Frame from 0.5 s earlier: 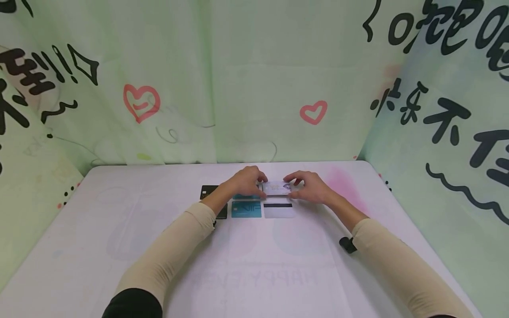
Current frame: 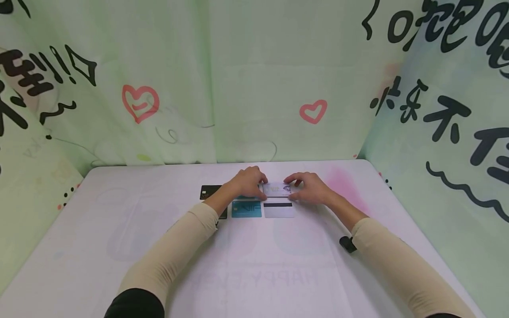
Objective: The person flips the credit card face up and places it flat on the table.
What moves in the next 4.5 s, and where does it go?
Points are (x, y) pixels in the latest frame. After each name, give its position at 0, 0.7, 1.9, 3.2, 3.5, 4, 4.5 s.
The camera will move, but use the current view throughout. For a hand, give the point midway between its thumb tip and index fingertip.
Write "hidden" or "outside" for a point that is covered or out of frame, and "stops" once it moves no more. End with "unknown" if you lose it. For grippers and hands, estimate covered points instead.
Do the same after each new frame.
left hand: (274, 190) (274, 189) (275, 201) (274, 208) stops
right hand: (293, 189) (293, 189) (294, 200) (294, 207) (295, 208) (295, 208) (297, 204)

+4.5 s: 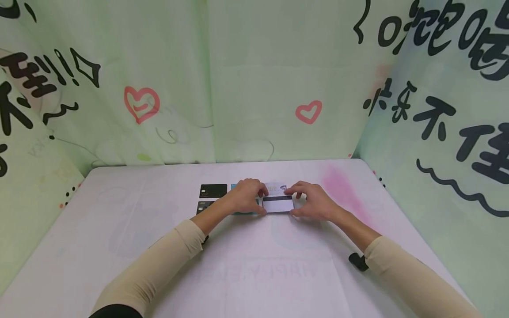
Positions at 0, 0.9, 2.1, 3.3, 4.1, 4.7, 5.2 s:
white credit card with black stripe: (278, 204) (287, 198) (295, 196) (293, 197) (291, 198) (287, 198) (281, 200)
right hand: (294, 202) (303, 192) (303, 189) (296, 197) (296, 199) (294, 200) (290, 200)

